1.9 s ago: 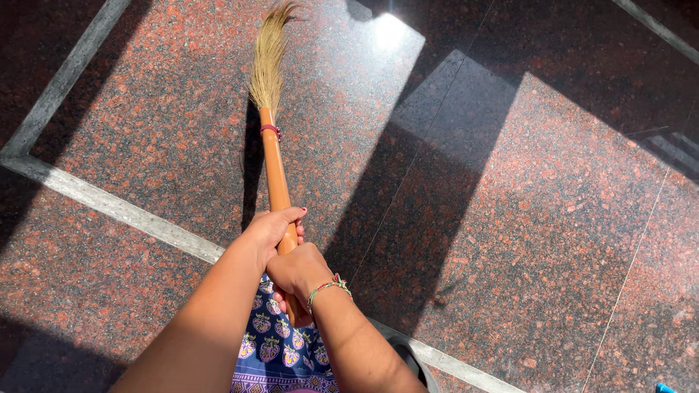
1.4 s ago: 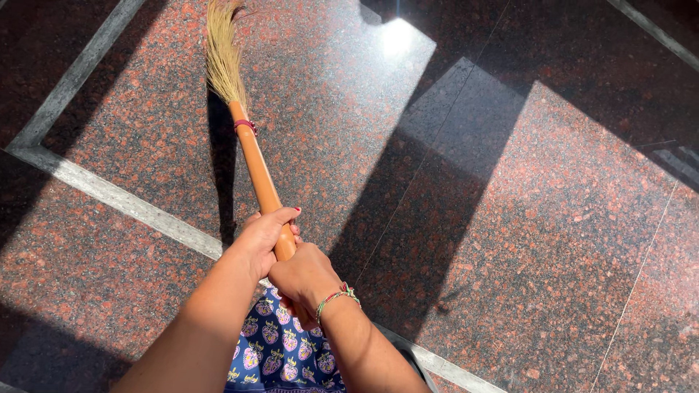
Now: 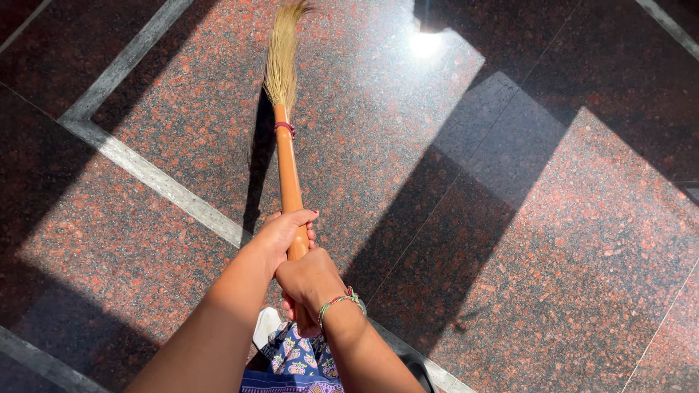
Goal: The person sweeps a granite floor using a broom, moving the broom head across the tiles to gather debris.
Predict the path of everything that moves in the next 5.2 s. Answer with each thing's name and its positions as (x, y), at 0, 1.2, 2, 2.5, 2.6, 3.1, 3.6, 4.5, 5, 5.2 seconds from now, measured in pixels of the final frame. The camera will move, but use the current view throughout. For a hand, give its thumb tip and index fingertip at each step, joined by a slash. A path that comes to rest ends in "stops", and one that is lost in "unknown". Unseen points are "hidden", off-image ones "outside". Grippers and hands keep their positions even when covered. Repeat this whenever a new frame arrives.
grass broom with orange handle: (287, 163) (239, 187) (201, 181) (140, 205) (133, 195) (142, 193) (95, 200) (132, 206) (202, 196) (203, 181)
left hand: (316, 213)/(307, 216) (274, 233)/(270, 241) (243, 221)/(242, 228) (205, 232)/(200, 244) (203, 226)/(200, 240) (195, 220)/(194, 234) (173, 225)/(173, 238) (201, 245)/(194, 257) (247, 238)/(244, 245) (252, 229)/(247, 237)
right hand: (282, 268)/(286, 279) (243, 304)/(252, 310) (203, 289)/(216, 298) (169, 311)/(182, 311) (184, 304)/(190, 305) (138, 306)/(160, 299) (152, 308)/(162, 310) (177, 327)/(186, 331) (211, 307)/(225, 303) (232, 298)/(235, 302)

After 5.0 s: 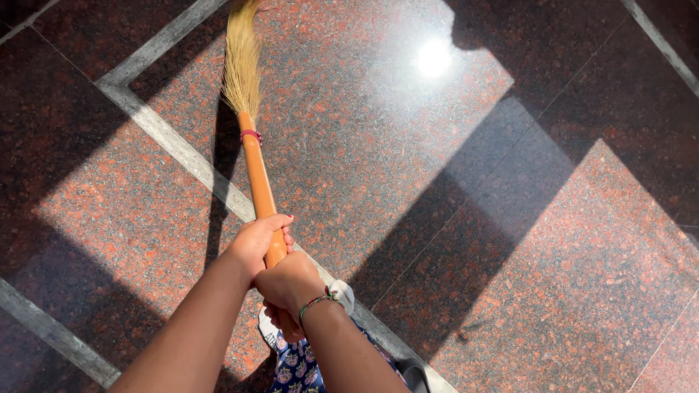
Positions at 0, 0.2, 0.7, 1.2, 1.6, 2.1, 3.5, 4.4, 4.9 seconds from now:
grass broom with orange handle: (257, 168) (262, 153) (327, 137) (332, 129) (345, 119) (342, 63) (373, 124) (369, 159) (386, 154)
left hand: (291, 217)/(286, 223) (299, 207)/(292, 215) (345, 191)/(336, 197) (354, 190)/(344, 196) (349, 180)/(338, 184) (339, 135)/(328, 137) (349, 177)/(340, 177) (339, 209)/(328, 209) (350, 212)/(341, 206)
right hand: (258, 277)/(269, 276) (281, 269)/(282, 275) (317, 243)/(318, 253) (334, 240)/(333, 248) (307, 209)/(307, 220) (295, 157)/(296, 160) (302, 181)/(298, 191) (285, 221)/(282, 226) (301, 234)/(296, 236)

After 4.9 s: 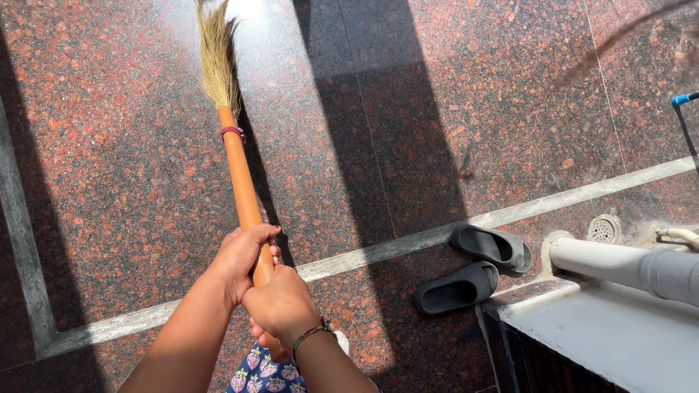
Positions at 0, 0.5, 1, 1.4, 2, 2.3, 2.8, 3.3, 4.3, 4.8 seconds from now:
grass broom with orange handle: (239, 169) (254, 188) (276, 202) (279, 231) (279, 219) (259, 231) (188, 230) (224, 254) (227, 271) (222, 289)
left hand: (276, 229)/(266, 233) (283, 236)/(277, 244) (307, 251)/(298, 261) (304, 277)/(296, 284) (291, 281)/(281, 281) (267, 288)/(257, 289) (216, 290)/(207, 296) (227, 307)/(217, 310) (224, 321)/(214, 321) (221, 344)/(211, 345)
right hand: (254, 296)/(255, 299) (260, 303)/(267, 300) (284, 325)/(289, 324) (279, 353)/(282, 350) (245, 352)/(255, 345) (206, 356)/(209, 352) (157, 373)/(165, 369) (148, 377)/(153, 370) (134, 392)/(141, 387) outside

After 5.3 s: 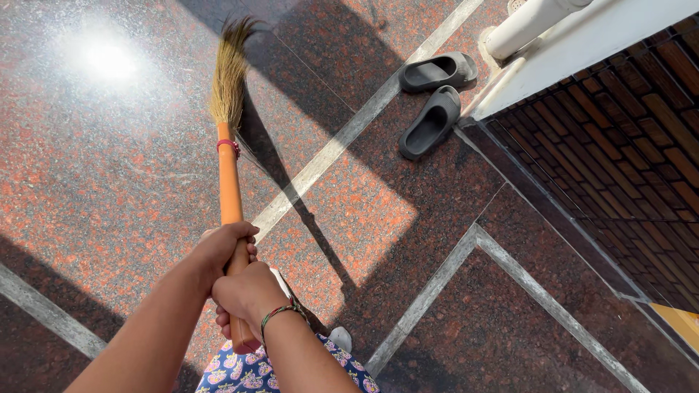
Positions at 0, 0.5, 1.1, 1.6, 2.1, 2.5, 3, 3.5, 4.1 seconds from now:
grass broom with orange handle: (229, 181) (247, 204) (250, 245) (277, 266) (244, 278) (254, 289) (226, 303) (248, 306) (221, 321)
left hand: (257, 230)/(249, 236) (277, 248)/(270, 258) (275, 278)/(270, 286) (297, 305)/(291, 313) (274, 302)/(267, 313) (281, 323)/(276, 330) (255, 327)/(250, 335) (271, 339)/(263, 343) (250, 348)/(242, 354)
right hand: (220, 293)/(221, 295) (247, 325)/(249, 320) (249, 356)/(250, 360) (264, 392)/outside outside outside outside outside outside

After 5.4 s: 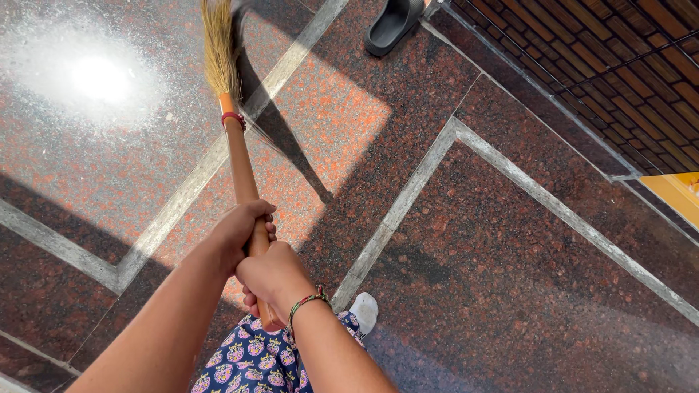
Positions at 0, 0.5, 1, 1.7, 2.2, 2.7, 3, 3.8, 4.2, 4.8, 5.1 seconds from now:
grass broom with orange handle: (239, 156) (277, 188) (280, 189) (298, 208) (315, 214) (276, 238) (287, 241) (251, 273) (275, 276) (226, 307) (266, 315)
left hand: (275, 207)/(268, 216) (299, 235)/(292, 244) (308, 231)/(302, 240) (319, 243)/(315, 251) (334, 259)/(329, 266) (300, 268)/(296, 279) (315, 277)/(308, 287) (286, 296)/(280, 306) (305, 310)/(299, 320) (271, 324)/(266, 334) (300, 340)/(293, 350)
right hand: (246, 274)/(247, 274) (269, 298)/(269, 300) (296, 301)/(294, 303) (309, 311)/(309, 310) (320, 331)/(320, 337) (287, 343)/(288, 346) (307, 361)/(305, 363) (277, 384)/(276, 386) outside outside outside

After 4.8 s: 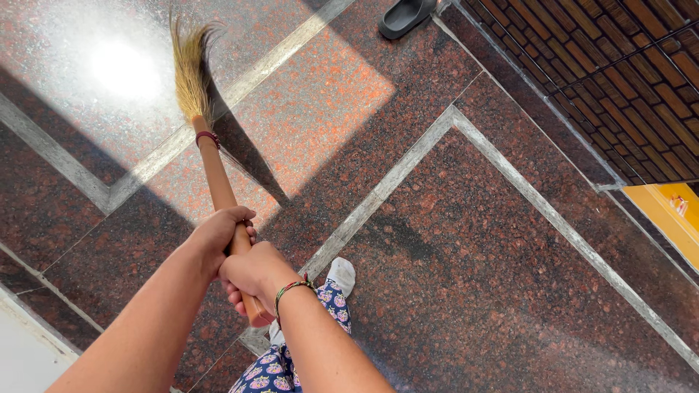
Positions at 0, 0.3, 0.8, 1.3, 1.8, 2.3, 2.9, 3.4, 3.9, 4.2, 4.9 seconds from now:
grass broom with orange handle: (215, 170) (251, 186) (228, 210) (258, 208) (270, 222) (297, 222) (283, 266) (329, 261) (287, 250) (306, 227) (276, 243)
left hand: (253, 211)/(247, 220) (278, 231)/(270, 239) (253, 249)/(245, 256) (283, 254)/(276, 261) (295, 260)/(287, 269) (321, 263)/(315, 271) (317, 289)/(312, 298) (356, 293)/(353, 302) (324, 281)/(322, 293) (339, 267)/(336, 275) (321, 271)/(316, 281)
right hand: (228, 277)/(230, 280) (238, 295)/(241, 303) (211, 313)/(213, 317) (252, 325)/(254, 329) (268, 330)/(271, 334) (306, 333)/(305, 336) (323, 368)/(326, 372) (356, 365)/(357, 368) (332, 354)/(335, 355) (341, 339)/(339, 337) (322, 346)/(323, 340)

